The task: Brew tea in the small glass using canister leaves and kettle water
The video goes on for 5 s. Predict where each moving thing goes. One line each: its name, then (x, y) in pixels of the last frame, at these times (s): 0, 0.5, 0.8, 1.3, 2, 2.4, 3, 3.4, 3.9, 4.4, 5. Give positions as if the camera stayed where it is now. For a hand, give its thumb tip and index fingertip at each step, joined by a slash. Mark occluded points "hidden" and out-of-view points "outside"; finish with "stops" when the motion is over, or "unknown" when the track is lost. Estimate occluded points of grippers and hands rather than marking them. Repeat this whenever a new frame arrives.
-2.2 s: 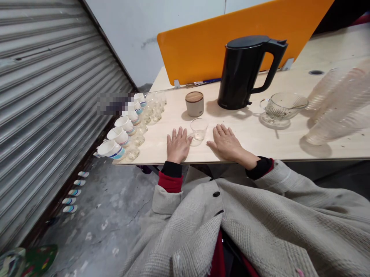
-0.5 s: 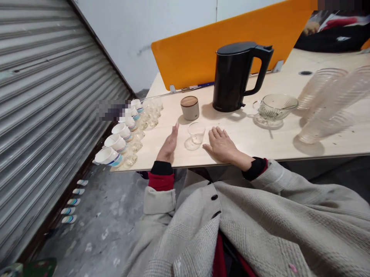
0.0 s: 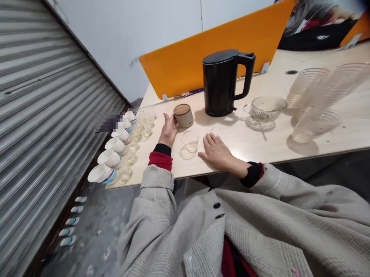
left hand: (163, 112)/(180, 110) (168, 119)/(169, 122) (184, 129)/(185, 133) (189, 130)/(188, 133) (187, 151)/(183, 143) stops
right hand: (198, 153)/(204, 138) (199, 152)/(204, 138) (199, 153)/(205, 138) (198, 152)/(204, 138) (197, 156)/(206, 138) (197, 156)/(206, 139) (197, 156)/(205, 138) (197, 156)/(205, 138) (198, 155)/(205, 138) (198, 155)/(206, 138) (240, 123)/(254, 103)

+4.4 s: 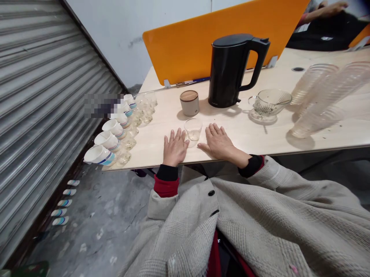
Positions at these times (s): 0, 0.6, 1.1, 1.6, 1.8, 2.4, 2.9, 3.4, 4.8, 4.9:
long gold spoon: (275, 104) (274, 104) (274, 104) (287, 94) (284, 88) (204, 120) (201, 124) (200, 124) (272, 103) (273, 104)
right hand: (198, 144)/(207, 128) (245, 113)/(261, 93) (270, 101)/(276, 104) (299, 92)/(293, 98) (310, 87)/(302, 92) (211, 114)/(211, 121) (205, 119)/(202, 125) (201, 117)/(203, 123) (279, 100)/(276, 99) (279, 101)/(285, 92)

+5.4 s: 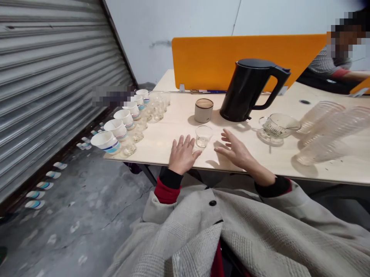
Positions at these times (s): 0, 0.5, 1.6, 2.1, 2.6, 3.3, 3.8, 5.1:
small clear plastic cup: (203, 136) (196, 134) (155, 124) stops
small clear plastic cup: hidden hidden hidden hidden (330, 149) outside (210, 125) (205, 127)
left hand: (200, 150)/(194, 139) (202, 161)/(197, 149) (205, 163)/(197, 150) (199, 159)/(197, 148) (197, 157)/(197, 147) (198, 158)/(197, 148) (199, 159)/(197, 149) (200, 160)/(198, 149)
right hand: (214, 148)/(221, 128) (190, 138)/(197, 122) (161, 127)/(165, 117) (289, 153)/(287, 148) (329, 150)/(320, 146) (351, 138)/(348, 136) (212, 128)/(207, 129) (197, 106)/(201, 99)

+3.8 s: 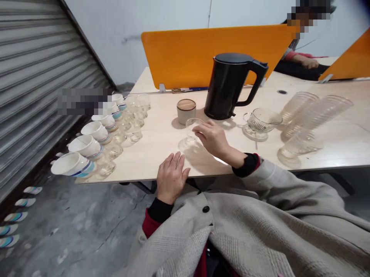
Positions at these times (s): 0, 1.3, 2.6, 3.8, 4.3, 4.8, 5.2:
long gold spoon: (267, 123) (267, 123) (267, 123) (267, 123) (264, 123) (236, 134) (202, 147)
gray ceramic tea canister: (186, 114) (185, 116) (190, 160) (192, 155) stops
round wooden lid: (186, 105) (184, 106) (194, 150) (229, 146) stops
left hand: (187, 167)/(184, 156) (189, 168)/(185, 157) (204, 169)/(181, 143) (199, 165)/(180, 145) (199, 165)/(180, 144) (202, 168)/(182, 145) (202, 168)/(181, 145)
right hand: (196, 132)/(192, 134) (178, 109)/(182, 100) (187, 160)/(188, 136) (223, 150)/(228, 139) (267, 120)/(266, 120) unknown

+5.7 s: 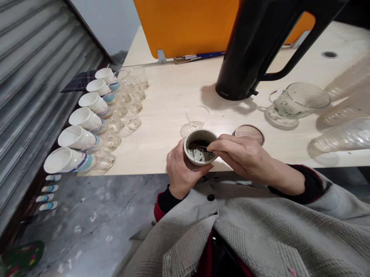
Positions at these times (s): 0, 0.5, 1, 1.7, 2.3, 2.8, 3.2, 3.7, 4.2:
long gold spoon: (205, 147) (220, 149) (227, 124) (222, 105) (342, 94) (323, 103) (310, 108) stops
gray ceramic tea canister: (201, 150) (202, 150) (202, 150) (202, 150) (201, 150) (200, 150) (201, 149) (199, 153) (195, 161)
round wooden lid: (249, 134) (249, 134) (249, 134) (249, 134) (249, 134) (249, 134) (245, 139) (221, 151) (198, 155)
right hand: (217, 151)/(209, 154) (222, 142)/(220, 149) (242, 113)/(242, 117) (232, 99)/(229, 105) (356, 99)/(344, 92) unknown

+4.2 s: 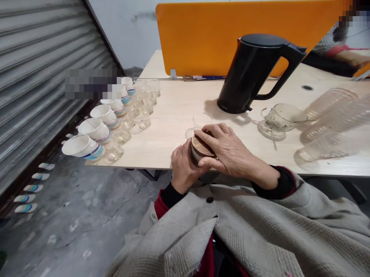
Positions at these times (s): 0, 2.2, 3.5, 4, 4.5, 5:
gray ceramic tea canister: (199, 154) (194, 103) (198, 102) stops
round wooden lid: (204, 145) (196, 90) (199, 90) stops
black electric kettle: (250, 74) (250, 74) (250, 74) (247, 81) (298, 85) (284, 126)
left hand: (213, 161)/(193, 137) (207, 163)/(202, 146) (206, 155)/(199, 143) (222, 155)/(216, 142) (252, 145)/(234, 116) (277, 150)/(249, 127)
right hand: (195, 164)/(192, 136) (191, 99)/(192, 83) (258, 65)/(295, 33) (274, 60)/(279, 63) (366, 60)/outside (346, 44)/(358, 79)

